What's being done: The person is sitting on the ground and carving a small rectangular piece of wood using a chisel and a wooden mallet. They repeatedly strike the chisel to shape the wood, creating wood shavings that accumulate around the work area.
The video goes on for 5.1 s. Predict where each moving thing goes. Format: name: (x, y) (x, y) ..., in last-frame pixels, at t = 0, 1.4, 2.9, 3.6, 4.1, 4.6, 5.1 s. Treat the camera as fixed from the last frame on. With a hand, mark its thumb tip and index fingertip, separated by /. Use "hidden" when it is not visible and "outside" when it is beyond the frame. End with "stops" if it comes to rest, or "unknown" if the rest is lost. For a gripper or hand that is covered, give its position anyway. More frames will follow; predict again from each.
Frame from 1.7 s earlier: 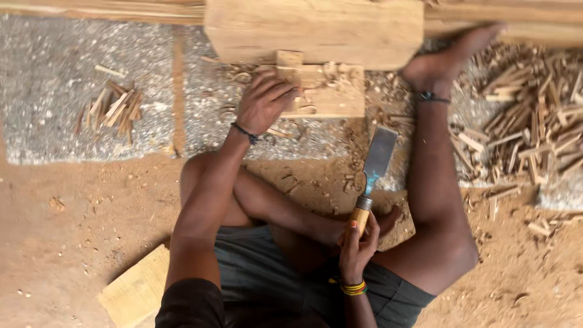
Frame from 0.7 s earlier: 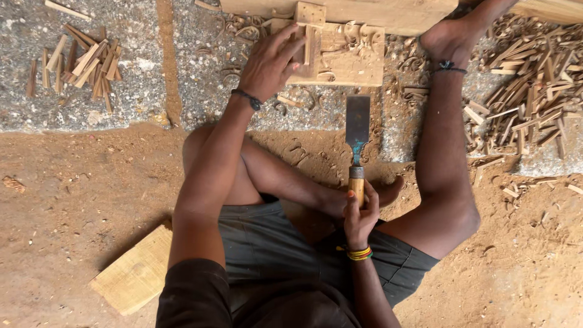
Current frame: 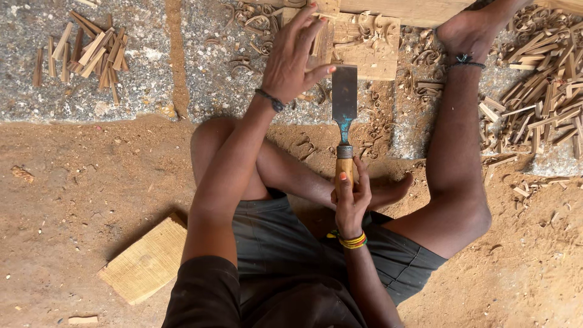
wide chisel with wooden handle: (344, 132) (326, 124) (329, 113) (331, 126) (330, 126) (325, 125) (326, 116)
left hand: (337, 66)/(321, 16) (358, 129)/(331, 124) (366, 115)/(350, 110) (366, 129)/(341, 125) (364, 129)/(340, 125) (359, 127)/(336, 123) (355, 120)/(333, 117)
right hand: (345, 174)/(355, 157) (325, 165)/(337, 148) (327, 158)/(338, 136) (335, 167)/(342, 147) (333, 168)/(341, 149) (323, 164)/(336, 147) (321, 154)/(334, 138)

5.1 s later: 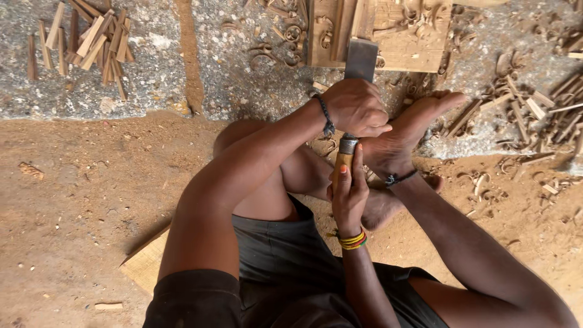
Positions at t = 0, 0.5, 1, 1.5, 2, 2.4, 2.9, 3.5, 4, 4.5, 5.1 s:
wide chisel with wooden handle: (352, 120) (352, 113) (366, 147) (352, 161) (353, 150) (357, 145) (358, 145) (360, 146) (359, 143) (354, 142) (354, 128)
left hand: (386, 127)/(360, 120) (397, 119)/(373, 107) (411, 151)/(390, 141) (388, 168)/(369, 156) (388, 154)/(368, 146) (391, 152)/(373, 144) (395, 150)/(376, 143) (395, 150)/(375, 143) (399, 143)/(371, 139) (391, 142)/(368, 137) (389, 130)/(363, 125)
right hand: (344, 165)/(359, 144) (350, 159)/(365, 135) (364, 206)/(372, 176) (356, 212)/(364, 187) (358, 198)/(367, 174) (361, 196)/(369, 172) (361, 196)/(369, 172) (365, 198)/(372, 173) (363, 193)/(372, 169) (352, 187)/(364, 165) (348, 172)/(363, 151)

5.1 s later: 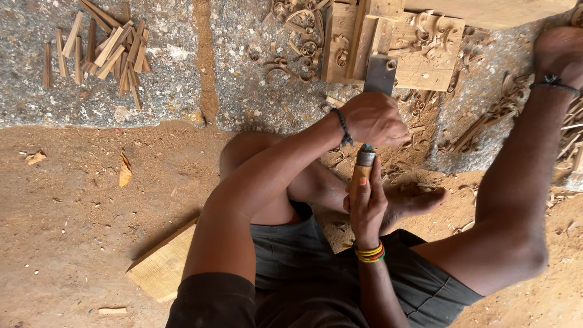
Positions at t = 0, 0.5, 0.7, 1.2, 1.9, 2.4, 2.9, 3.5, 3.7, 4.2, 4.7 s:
wide chisel with wooden handle: (370, 137) (376, 129) (374, 120) (389, 140) (370, 128) (374, 103) (413, 134) (389, 147) (384, 148) (384, 148) (388, 158)
small wooden peg: (377, 36) (377, 36) (377, 36) (377, 36) (377, 36) (377, 36) (377, 36) (372, 49) (368, 50) stops
left hand: (403, 139)/(378, 134) (413, 129)/(386, 116) (414, 130)/(386, 115) (430, 144)/(403, 136) (414, 126)/(383, 123) (419, 107)/(390, 104) (364, 92)/(363, 67) (364, 84)/(357, 51) (364, 82)/(364, 56) (362, 78)/(352, 56) (377, 92)/(371, 51)
right hand: (365, 178)/(378, 158) (373, 165)/(386, 142) (376, 164)/(386, 141) (394, 194)/(398, 169) (375, 176)/(383, 153) (375, 157)/(384, 132) (407, 184)/(411, 158) (380, 187)/(384, 171) (377, 187)/(381, 170) (377, 186)/(373, 175) (381, 197)/(400, 175)

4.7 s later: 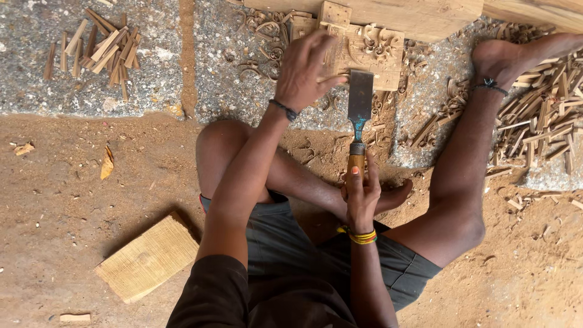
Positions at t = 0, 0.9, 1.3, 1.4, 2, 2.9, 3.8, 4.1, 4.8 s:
wide chisel with wooden handle: (358, 133) (340, 133) (341, 133) (341, 133) (342, 132) (342, 131) (350, 128) (340, 130) (353, 120)
left hand: (344, 76)/(333, 37) (374, 134)/(351, 132) (375, 135)/(355, 132) (375, 136)/(356, 132) (374, 137)/(358, 132) (375, 133)/(356, 129) (383, 120)/(366, 122) (373, 129)/(351, 126) (389, 108)/(370, 109)
right hand: (355, 168)/(371, 151) (345, 173)/(352, 156) (345, 173)/(353, 156) (345, 173)/(353, 155) (344, 173)/(353, 154) (343, 169)/(352, 152) (355, 162)/(362, 146) (337, 164)/(345, 148) (352, 152)/(363, 138)

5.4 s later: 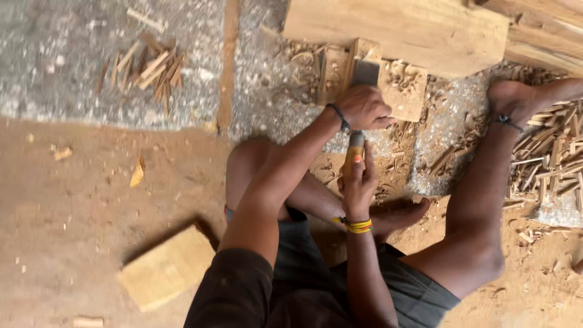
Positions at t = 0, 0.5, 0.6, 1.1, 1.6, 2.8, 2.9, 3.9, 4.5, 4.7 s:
wide chisel with wooden handle: (359, 123) (382, 147) (388, 153) (367, 149) (363, 156) (361, 150) (361, 148) (355, 144) (353, 140) (355, 136)
left hand: (393, 119)/(373, 117) (392, 133)/(392, 117) (372, 123)/(368, 88) (347, 97)/(337, 61) (345, 84)/(334, 57) (392, 149)/(373, 140) (394, 144)/(375, 138) (390, 136)/(370, 134) (390, 138)/(368, 132) (390, 132)/(370, 126)
right hand: (358, 158)/(365, 141) (385, 181)/(389, 164) (390, 186)/(394, 171) (371, 181)/(375, 165) (370, 189)/(373, 175) (370, 185)/(373, 171) (368, 183)/(372, 169) (357, 178)/(363, 164) (349, 169)/(360, 157) (351, 168)/(363, 157)

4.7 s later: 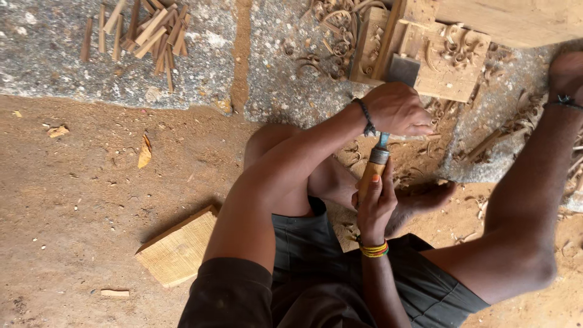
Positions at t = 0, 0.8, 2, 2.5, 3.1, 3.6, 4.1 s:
wide chisel with wooden handle: (384, 135) (392, 119) (419, 148) (410, 154) (390, 149) (382, 149) (382, 137)
small wooden peg: (405, 42) hidden (382, 50) (397, 48) stops
left hand: (427, 133)/(404, 123) (422, 137)/(424, 130) (380, 71)/(372, 51) (438, 132)/(452, 91) (424, 162)/(399, 149) (417, 160)/(394, 150) (410, 147)/(387, 136)
right hand: (377, 178)/(391, 161) (395, 162)/(398, 142) (414, 183)/(428, 166) (408, 198)/(418, 178) (397, 194)/(401, 173) (384, 189)/(392, 170) (379, 176)/(391, 159)

